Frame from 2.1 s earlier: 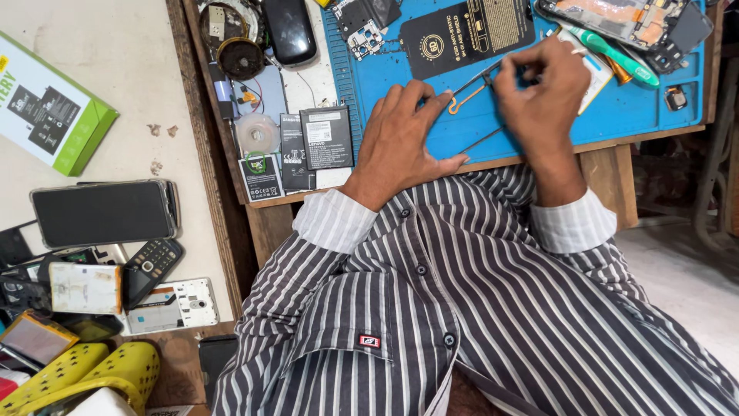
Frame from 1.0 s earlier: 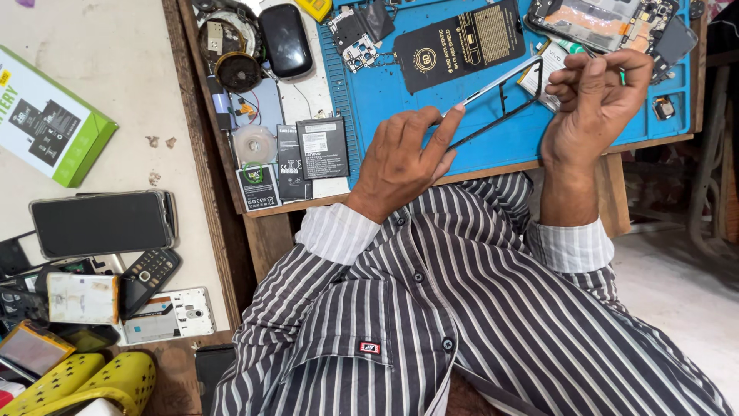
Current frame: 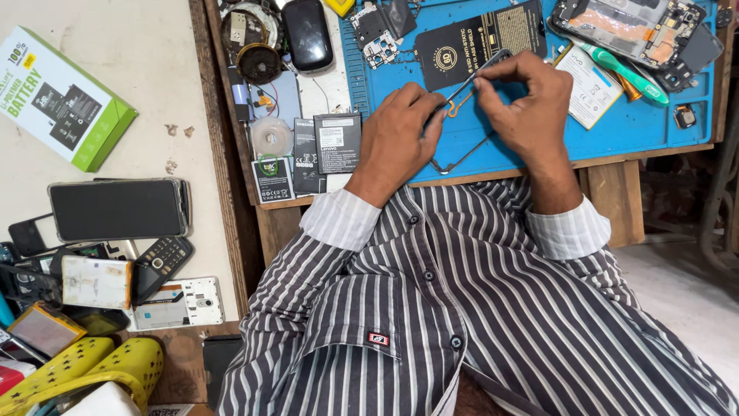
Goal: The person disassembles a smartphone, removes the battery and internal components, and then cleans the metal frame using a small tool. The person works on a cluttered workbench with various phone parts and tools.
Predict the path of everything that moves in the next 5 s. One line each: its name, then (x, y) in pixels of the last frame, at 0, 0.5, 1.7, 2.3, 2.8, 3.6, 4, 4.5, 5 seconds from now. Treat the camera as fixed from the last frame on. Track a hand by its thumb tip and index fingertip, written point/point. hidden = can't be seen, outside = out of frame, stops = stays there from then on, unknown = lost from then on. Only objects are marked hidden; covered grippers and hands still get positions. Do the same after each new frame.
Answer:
dark metal phone frame: (471, 116) (464, 117) (460, 113) (456, 112) (455, 114) (462, 109) stops
small thin metal blade: (472, 77) (469, 79) (464, 77) (467, 63) (451, 78) (488, 35) (490, 31) (489, 32) (475, 49)
right hand: (482, 78)/(491, 74) (479, 77)/(492, 73) (469, 74)/(484, 72) (476, 60)/(488, 60) (458, 78)/(470, 76) (497, 30)/(511, 27) (496, 32)/(508, 27) (497, 31)/(506, 25) (482, 45)/(490, 42)

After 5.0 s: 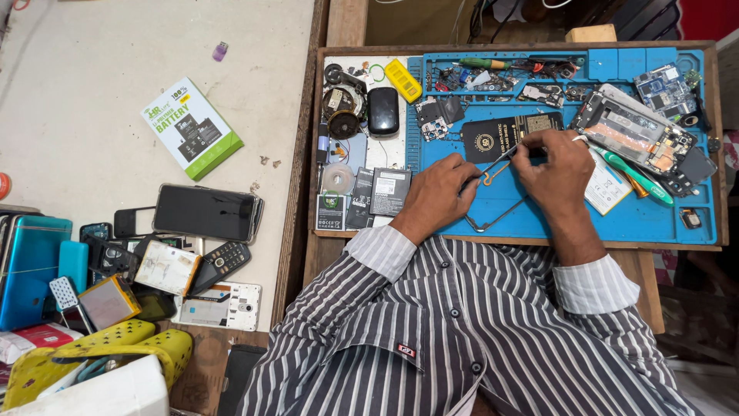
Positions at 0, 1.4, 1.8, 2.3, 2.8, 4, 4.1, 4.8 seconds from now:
small thin metal blade: (515, 147) (522, 136) (492, 166) (510, 158) (529, 151) (492, 174) (489, 179) (498, 167)
right hand: (521, 145)/(527, 143) (528, 138)/(539, 141) (502, 160)/(511, 158) (561, 134)/(569, 133) (538, 152)/(544, 146) (505, 174)/(511, 173) (500, 177)/(508, 175) (508, 165)/(517, 162)

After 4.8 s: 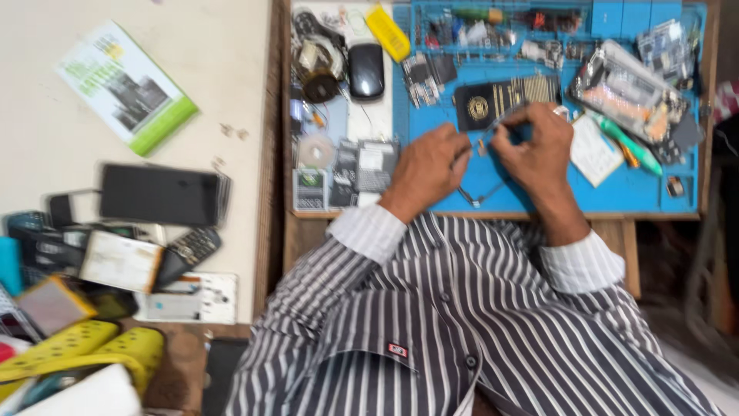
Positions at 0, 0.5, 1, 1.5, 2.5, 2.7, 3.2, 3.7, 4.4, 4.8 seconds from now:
dark metal phone frame: (490, 159) (494, 155) (508, 155) (506, 153) (501, 148) (511, 147) (507, 150) (505, 147) (501, 152) (497, 153)
small thin metal blade: (492, 131) (500, 121) hidden hidden hidden (493, 157) (482, 152) (485, 144) (503, 129) (499, 134)
left hand: (469, 158)/(468, 150) (473, 152)/(469, 146) (478, 151)/(475, 144) (477, 151)/(475, 141) (484, 203)/(464, 150) (481, 183)/(465, 153) (473, 166)/(467, 153) stops
right hand: (502, 128)/(514, 125) (503, 123)/(513, 118) (524, 102)/(536, 97) (531, 97)/(544, 93) (506, 152)/(521, 134) (499, 158)/(512, 147) (487, 157)/(496, 150) (495, 146)/(502, 143) (511, 135)/(521, 127) (510, 137)/(522, 128)

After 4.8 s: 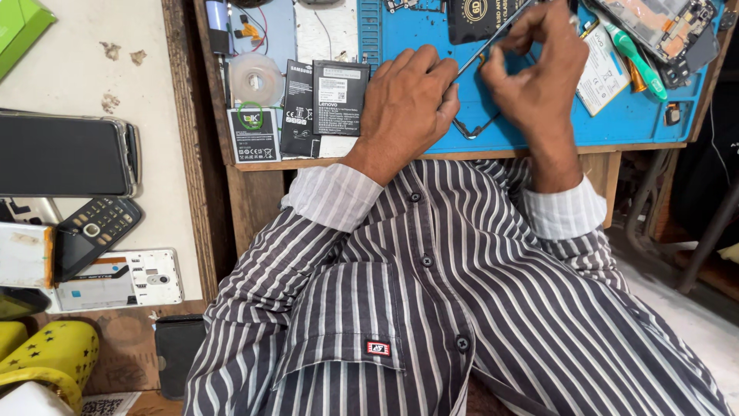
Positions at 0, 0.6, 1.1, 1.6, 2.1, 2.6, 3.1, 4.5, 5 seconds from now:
dark metal phone frame: (487, 74) (505, 68) (508, 66) (505, 72) stops
small thin metal blade: (491, 45) hidden hidden hidden (530, 18) (529, 18) (533, 11) (534, 8) (530, 17)
left hand: (452, 90)/(450, 74) (454, 89)/(451, 78) (462, 86)/(455, 72) stops
right hand: (504, 49)/(522, 38) outside/(578, 0) (579, 9)/(576, 3) (556, 30)/(563, 14) (541, 27)/(547, 23) (542, 31)/(545, 25) (544, 23)/(552, 23) (542, 20)/(552, 17) (539, 28)/(547, 30)

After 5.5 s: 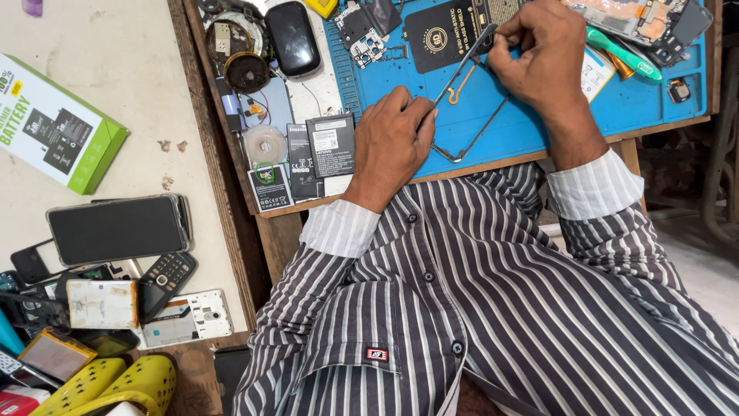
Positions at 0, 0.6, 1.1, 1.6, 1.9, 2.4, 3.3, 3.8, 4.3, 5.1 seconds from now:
dark metal phone frame: (471, 96) (470, 97) (472, 97) (472, 96) (471, 95) (474, 95) (451, 93) (441, 80) stops
small thin metal blade: (492, 34) (491, 35) (489, 38) (479, 50) (479, 47) (488, 31) (528, 37) (493, 40) (488, 39) hidden
left hand: (434, 114)/(429, 111) (434, 114)/(427, 112) (434, 114)/(429, 112) (435, 115)/(430, 111) (436, 115)/(431, 111) (436, 115)/(431, 112) (404, 96)/(400, 85) (491, 109)/(468, 29) (489, 104)/(471, 32) (488, 107)/(473, 38)
right hand: (505, 43)/(511, 39) (503, 45)/(507, 42) (500, 46)/(506, 45) (494, 51)/(501, 50) (495, 48)/(501, 47) (499, 42)/(504, 40) (547, 42)/(547, 39) (511, 43)/(513, 38) (503, 51)/(504, 42) (517, 76)/(515, 68)

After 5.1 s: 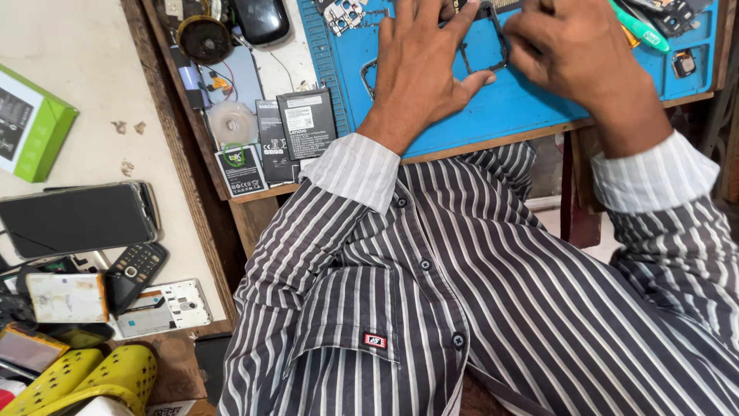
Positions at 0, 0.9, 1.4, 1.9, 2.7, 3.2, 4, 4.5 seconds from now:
right hand: (519, 44)/(518, 35) (514, 35)/(519, 27) (526, 60)/(525, 50) (522, 19)/(520, 13) (515, 5)/outside (517, 20)/(510, 7) unknown

